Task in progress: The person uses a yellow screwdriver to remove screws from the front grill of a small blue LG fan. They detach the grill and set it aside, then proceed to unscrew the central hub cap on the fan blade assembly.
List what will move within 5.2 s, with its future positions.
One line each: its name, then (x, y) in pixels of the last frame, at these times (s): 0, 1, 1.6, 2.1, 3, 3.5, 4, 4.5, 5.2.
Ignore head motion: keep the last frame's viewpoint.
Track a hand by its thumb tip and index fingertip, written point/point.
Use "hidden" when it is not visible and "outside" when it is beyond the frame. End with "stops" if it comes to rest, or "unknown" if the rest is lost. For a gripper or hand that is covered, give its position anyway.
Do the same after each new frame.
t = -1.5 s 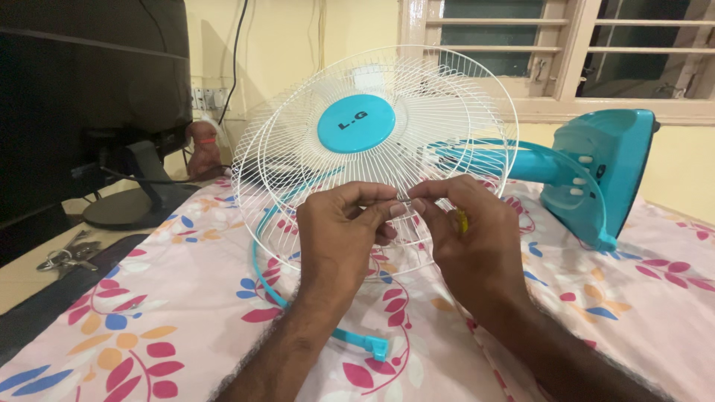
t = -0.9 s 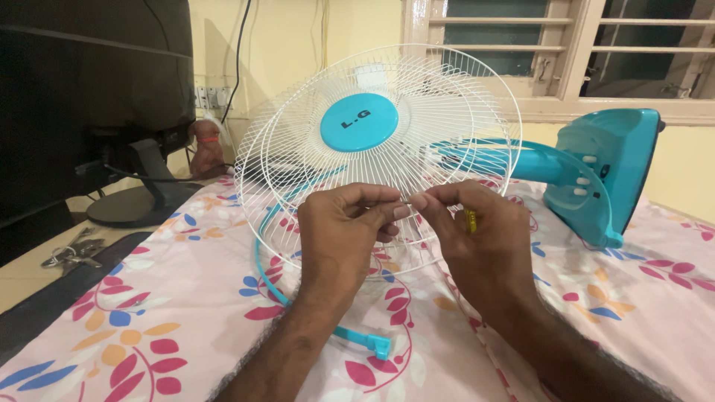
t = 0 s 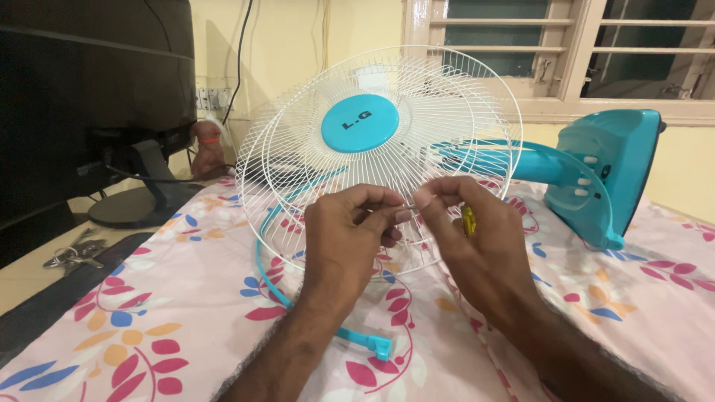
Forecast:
yellow screwdriver: (469, 221) (462, 225) (461, 228) (458, 230) (506, 263) (498, 274) (502, 280) (500, 283) (566, 293)
blue plastic grill rim band: (273, 214) (273, 214) (273, 214) (273, 214) (273, 214) (273, 214) (273, 214) (273, 214) (289, 194)
small metal bolt with nut: (408, 207) (409, 208) (406, 208) (407, 208) (409, 207) (409, 208) hidden hidden (214, 294)
left hand: (398, 206)/(402, 202) (399, 210)/(404, 204) (398, 211)/(400, 206) (398, 212)/(401, 204) (394, 210)/(399, 205) (394, 212)/(399, 208) (271, 211)/(264, 213) (237, 287)/(197, 260) (299, 284)/(279, 245)
right hand: (424, 199)/(430, 210) (422, 199)/(430, 220) (418, 214)/(427, 211) (416, 213)/(424, 221) (501, 197)/(484, 191) (496, 212)/(485, 206) (500, 224)/(488, 214) (490, 232)/(479, 219) (638, 202)/(649, 220)

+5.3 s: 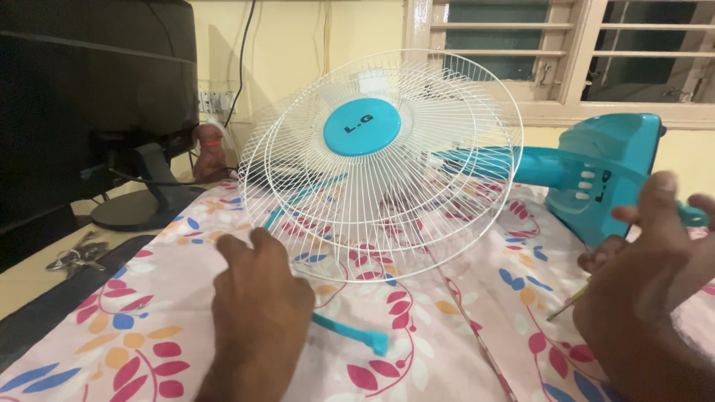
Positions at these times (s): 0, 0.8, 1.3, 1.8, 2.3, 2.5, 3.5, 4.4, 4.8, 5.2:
yellow screwdriver: (577, 296) (549, 290) (552, 224) (500, 239) (393, 225) (356, 235) (345, 321) (370, 256) (379, 262) (378, 267)
blue plastic grill rim band: (299, 195) (323, 166) (371, 65) (258, 7) (232, 25) (216, 181) (309, 159) (280, 147) (222, 111) (158, 134)
left hand: (289, 280)/(261, 243) (259, 212)/(231, 159) (260, 223)/(231, 186) (216, 202)/(204, 196) (193, 175)/(167, 159) (204, 155)/(128, 91) (234, 244)/(271, 204) (210, 233)/(219, 209) (180, 172)/(165, 143) (95, 123)/(100, 128)
right hand: (662, 185)/(692, 203) (552, 208)/(551, 160) (541, 172)/(539, 117) (462, 162)/(497, 123) (326, 224)/(379, 177) (301, 238)/(335, 193) (287, 234)/(274, 246) (364, 250)/(368, 195) (377, 238)/(375, 206) (374, 242)/(372, 212)

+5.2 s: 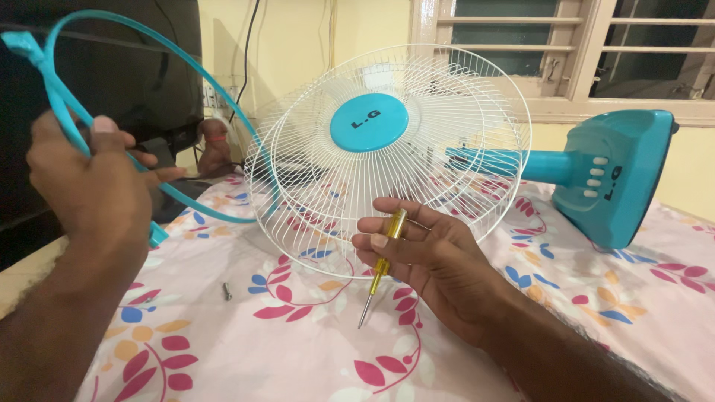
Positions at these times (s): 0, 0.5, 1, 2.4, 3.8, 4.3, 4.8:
yellow screwdriver: (382, 264) (382, 268) (384, 271) (545, 216) (599, 144) (485, 127) (482, 140)
blue plastic grill rim band: (162, 128) (195, 157) (211, 198) (220, 196) stops
white front fan grill with blue cap: (388, 151) (388, 151) (388, 151) (393, 151) (408, 148) stops
left hand: (99, 118)/(104, 123) (162, 195)/(95, 160) (170, 226)/(190, 260) (315, 204)/(278, 184) (311, 228)/(311, 235) (356, 242)/(315, 247) (362, 240)/(307, 230)
right hand: (379, 238)/(377, 208) (377, 243)/(376, 212) (378, 247)/(375, 216) (511, 204)/(513, 215) (592, 124)/(568, 148) (486, 116)/(481, 128) (488, 140)/(496, 146)

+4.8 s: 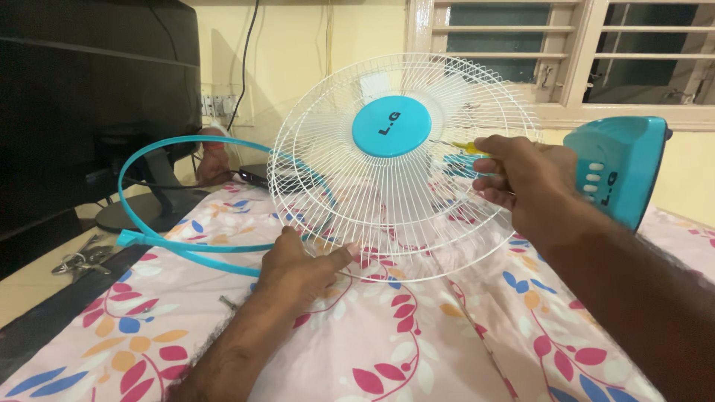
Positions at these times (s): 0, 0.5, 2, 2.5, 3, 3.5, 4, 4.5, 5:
yellow screwdriver: (474, 147) (538, 150) (561, 86) (528, 20) (476, 50) (528, 136) (559, 168) (594, 116) (443, 156)
white front fan grill with blue cap: (400, 154) (406, 148) (385, 72) (275, 69) (239, 88) (359, 153) (404, 183) stops
left hand: (356, 246)/(302, 237) (360, 242)/(282, 207) (298, 177)/(293, 163) (11, 66)/(151, 91) (40, 55)/(169, 68) (168, 131)/(222, 136) (284, 208)/(288, 201) (284, 229)/(272, 204) (302, 258)/(273, 248)
right hand: (479, 147)/(488, 153) (543, 165)/(549, 155) (476, 123)/(516, 100) (437, 116)/(498, 50) (420, 139)/(472, 103) (524, 161)/(535, 157) (564, 187)/(560, 181) (581, 176)/(584, 150) (455, 168)/(440, 175)

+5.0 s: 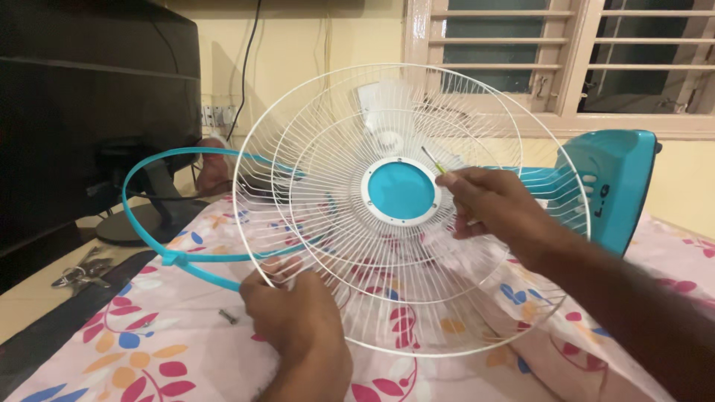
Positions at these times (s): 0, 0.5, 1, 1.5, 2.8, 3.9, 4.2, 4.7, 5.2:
yellow screwdriver: (442, 171) (441, 159) (425, 158) (422, 153) (444, 170) (430, 149) stops
left hand: (304, 271)/(276, 261) (299, 248)/(283, 254) (300, 250)/(287, 253) (298, 251)/(286, 252) (297, 251)/(288, 246) (297, 249)/(289, 247) (298, 251)/(288, 249) (297, 250)/(291, 247) (297, 253)/(286, 253)
right hand: (454, 183)/(440, 189) (445, 159)/(444, 165) (427, 153)/(432, 159) (426, 149)/(431, 156) (455, 193)/(447, 192) (435, 150)/(439, 150) (432, 149)/(439, 148) (431, 148)/(436, 145) (432, 154)/(432, 143)

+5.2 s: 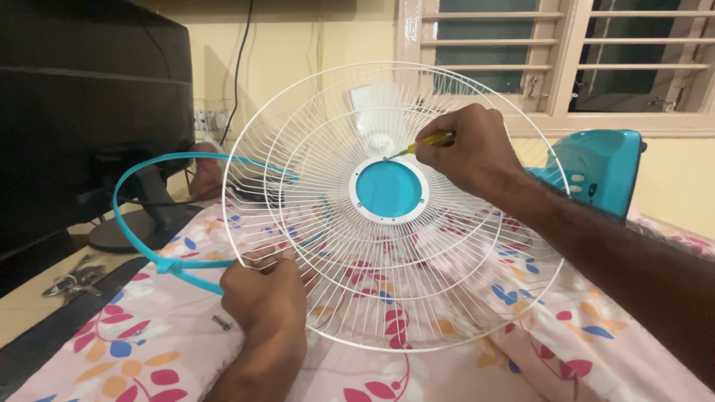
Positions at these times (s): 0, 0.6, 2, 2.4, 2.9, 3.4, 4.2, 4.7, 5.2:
yellow screwdriver: (418, 145) (426, 150) (397, 124) (397, 142) (402, 140) (416, 139) (461, 183) (461, 181) (451, 170)
left hand: (288, 254)/(278, 254) (288, 255)/(280, 254) (290, 258)/(282, 255) (289, 260)/(281, 256) (287, 259)/(280, 257) (288, 258)/(277, 256) (286, 256)/(279, 254) (287, 260)/(264, 259) (355, 243)/(327, 200)
right hand: (423, 152)/(422, 141) (425, 148)/(428, 145) (382, 130)/(396, 113) (403, 135)/(403, 130) (409, 149)/(400, 144) (408, 140)/(412, 133) (458, 181)/(458, 182) (458, 180)/(461, 184) (434, 171)/(457, 186)

